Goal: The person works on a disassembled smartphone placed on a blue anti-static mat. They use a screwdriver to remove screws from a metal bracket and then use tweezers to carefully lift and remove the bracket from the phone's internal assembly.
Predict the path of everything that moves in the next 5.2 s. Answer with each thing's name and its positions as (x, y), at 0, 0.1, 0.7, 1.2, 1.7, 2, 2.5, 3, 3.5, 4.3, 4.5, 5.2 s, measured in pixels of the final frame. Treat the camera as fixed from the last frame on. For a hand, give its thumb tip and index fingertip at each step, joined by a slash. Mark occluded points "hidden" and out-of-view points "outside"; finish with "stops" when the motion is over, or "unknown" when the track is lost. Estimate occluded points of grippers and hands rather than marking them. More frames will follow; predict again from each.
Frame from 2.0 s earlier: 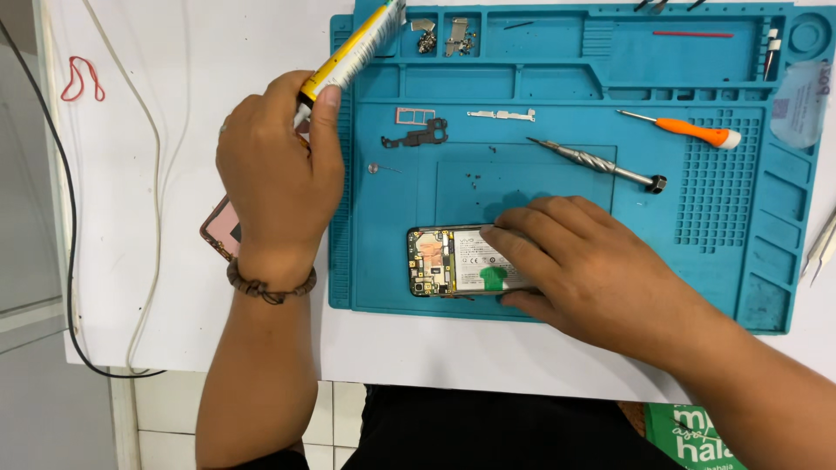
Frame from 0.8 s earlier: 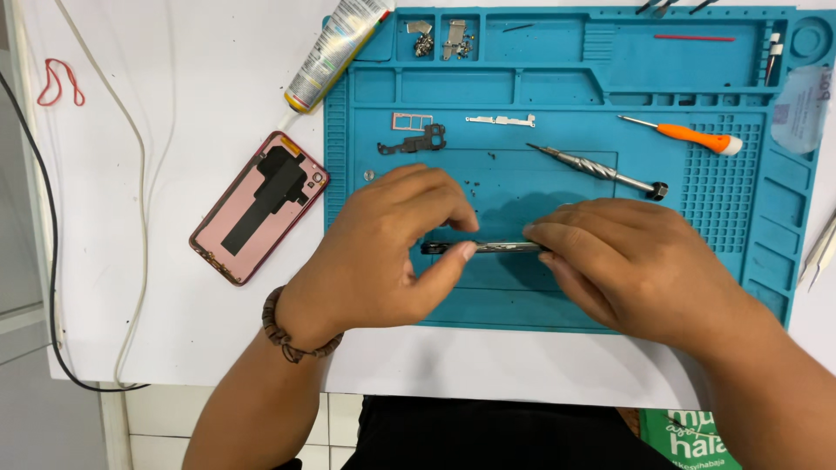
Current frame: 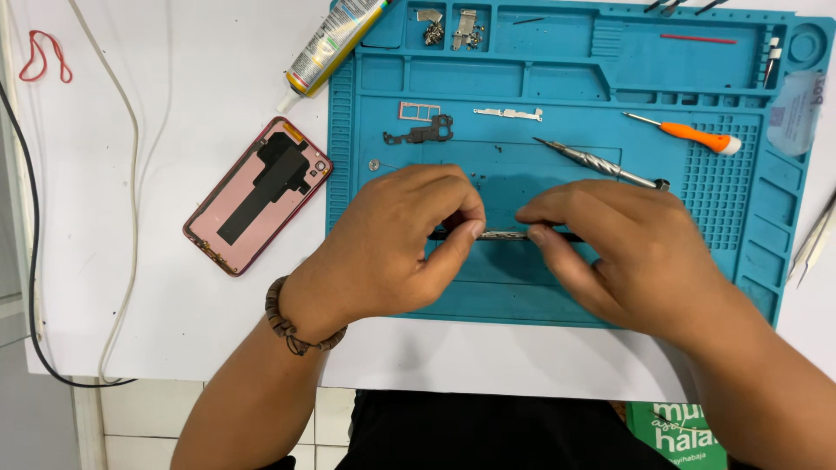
left hand: (469, 225)/(468, 235) (471, 227)/(469, 237) (475, 228)/(476, 235) (482, 226)/(461, 232) (482, 228)/(459, 237) (480, 229)/(458, 235) (465, 243)/(465, 236) (472, 240)/(468, 242) (475, 238)/(478, 237) (472, 236)/(482, 239) stops
right hand: (538, 230)/(527, 215) (525, 230)/(519, 223) (518, 229)/(519, 232) (514, 225)/(522, 227) (508, 228)/(522, 235) (508, 232)/(522, 238) (512, 235)/(519, 229) (519, 241)/(515, 234) (512, 247)/(510, 224) (519, 241)/(513, 236) stops

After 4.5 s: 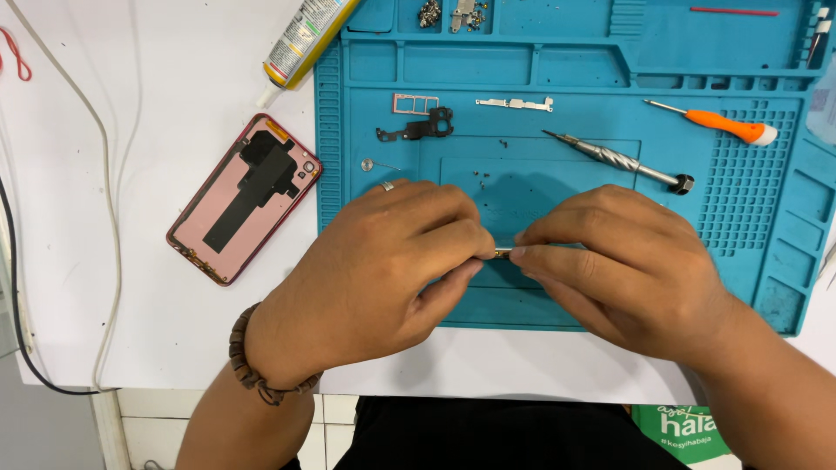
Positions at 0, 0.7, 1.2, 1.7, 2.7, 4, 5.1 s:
left hand: (478, 252)/(488, 258) (478, 250)/(470, 267) (458, 246)/(453, 272) (463, 246)/(445, 277) (479, 257)/(469, 270) (484, 257)/(462, 271) (468, 242)/(469, 254)
right hand: (527, 261)/(525, 256) (529, 265)/(525, 256) (528, 264)/(527, 259) (526, 266)/(524, 264) (530, 267)/(515, 259) (528, 264)/(501, 260) (531, 262)/(502, 253)

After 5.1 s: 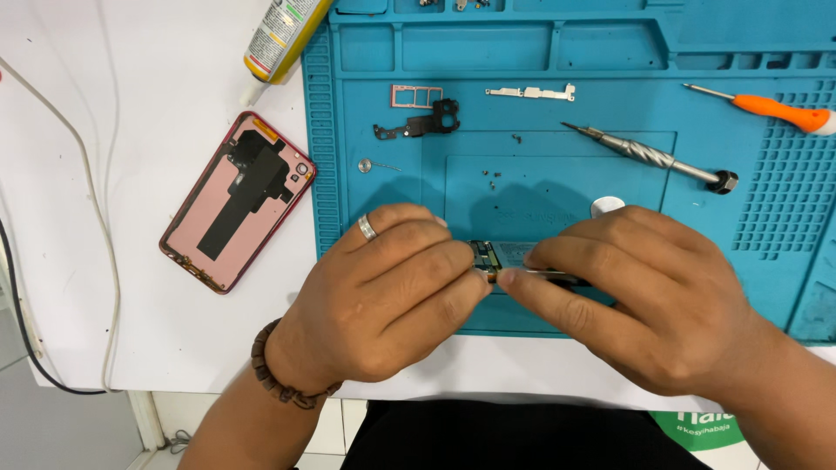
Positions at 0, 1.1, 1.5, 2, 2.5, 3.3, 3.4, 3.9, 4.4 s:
opened smartphone with exposed battery: (515, 261) (524, 272) (526, 271) (523, 273) (523, 274) (525, 272) (524, 273) (532, 281) (531, 282)
left hand: (472, 268)/(474, 277) (480, 279)/(480, 289) (490, 284)/(492, 290) (480, 281)/(492, 288) (491, 293)/(471, 289) (495, 288)/(478, 286) (492, 288)/(478, 290) (488, 294)/(506, 284) (496, 293)/(482, 291)
right hand: (544, 286)/(511, 273) (563, 296)/(540, 285) (553, 294)/(544, 286) (550, 291)/(538, 285) (547, 293)/(540, 283) (550, 292)/(538, 280) (555, 293)/(536, 282) (551, 296)/(544, 286) (551, 294)/(544, 283)

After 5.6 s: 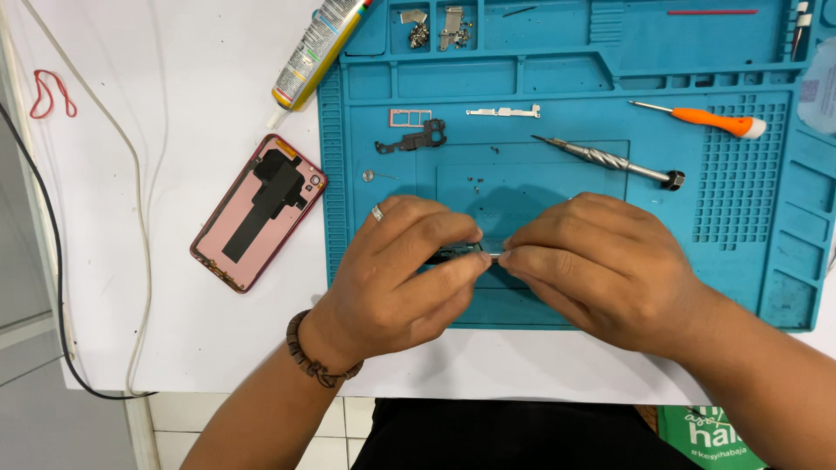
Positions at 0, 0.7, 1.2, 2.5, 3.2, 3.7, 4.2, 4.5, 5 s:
opened smartphone with exposed battery: (499, 253) (495, 254) (496, 252) (486, 251) (503, 252) (516, 214) (511, 220) (521, 255) (528, 259)
left hand: (464, 256)/(481, 258) (472, 257)/(456, 259) (473, 257)/(458, 263) (472, 255)/(464, 260) (473, 264)/(459, 265) (502, 293)/(429, 166) (490, 267)/(439, 175) (369, 201)/(344, 150) (391, 164)/(384, 141)
right hand: (514, 266)/(512, 258) (514, 263)/(510, 254) (516, 264)/(514, 257) (511, 257)/(493, 253) (517, 256)/(528, 238) (550, 263)/(538, 251) (517, 284)/(552, 179) (545, 301)/(526, 220) (541, 313)/(530, 234)

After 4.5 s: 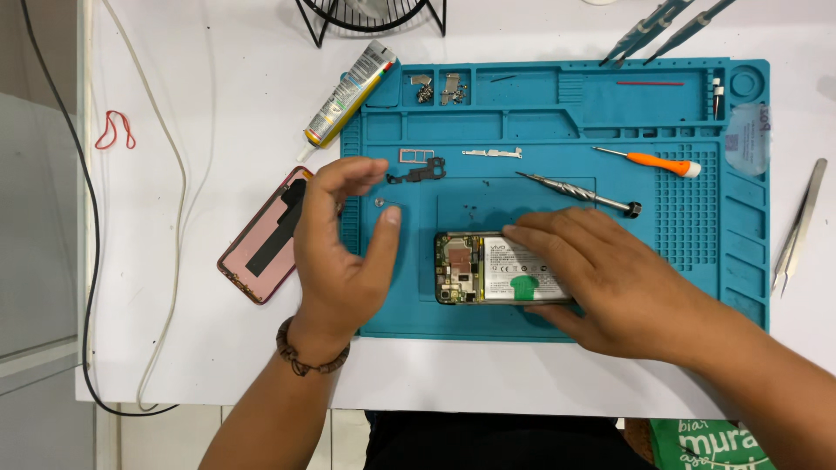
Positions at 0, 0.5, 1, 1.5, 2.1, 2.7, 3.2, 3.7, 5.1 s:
opened smartphone with exposed battery: (509, 269) (516, 276) (515, 279) (486, 293) stops
black plastic bracket: (421, 172) (420, 175) (426, 181) (484, 286) (454, 289) stops
left hand: (388, 207)/(371, 167) (402, 187)/(397, 169) (401, 187)/(402, 189) (467, 292)/(476, 286) (439, 333)/(437, 327) (435, 311)/(444, 317) (433, 309)/(441, 317) (437, 311)/(438, 313) (451, 328)/(459, 313)
right hand: (531, 305)/(511, 231) (528, 317)/(516, 245) (527, 314)/(509, 252) (493, 312)/(483, 265) (461, 295)/(444, 273) (448, 285)/(439, 264) (448, 281)/(440, 265) (450, 277)/(440, 266) (453, 284)/(441, 260)

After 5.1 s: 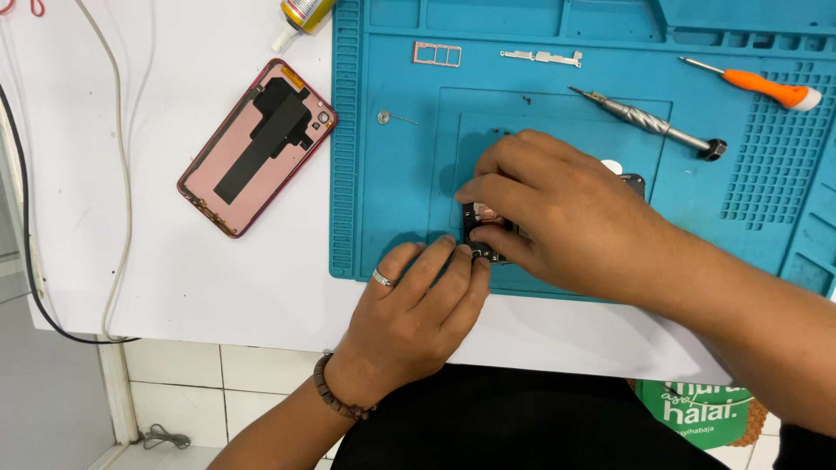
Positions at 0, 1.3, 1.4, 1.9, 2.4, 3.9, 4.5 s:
opened smartphone with exposed battery: (512, 227) (512, 227) (512, 227) (548, 224) (567, 224) (592, 219) (592, 219)
black plastic bracket: (470, 230) (474, 223) (473, 222) (473, 220) (495, 215) stops
silver screwdriver: (648, 121) (648, 121) (648, 121) (648, 121) (648, 121) (674, 107) (794, 110)
left hand: (473, 284)/(483, 265) (476, 269)/(481, 260) (471, 270)/(483, 260) (487, 289)/(484, 269) (483, 290)/(480, 258) (520, 91)/(504, 124) (522, 139)/(511, 141)
right hand: (475, 228)/(465, 197) (467, 205)/(473, 203) (470, 197)/(484, 210) (553, 268)/(546, 187) (554, 268)/(581, 185) (707, 126)/(726, 120) outside

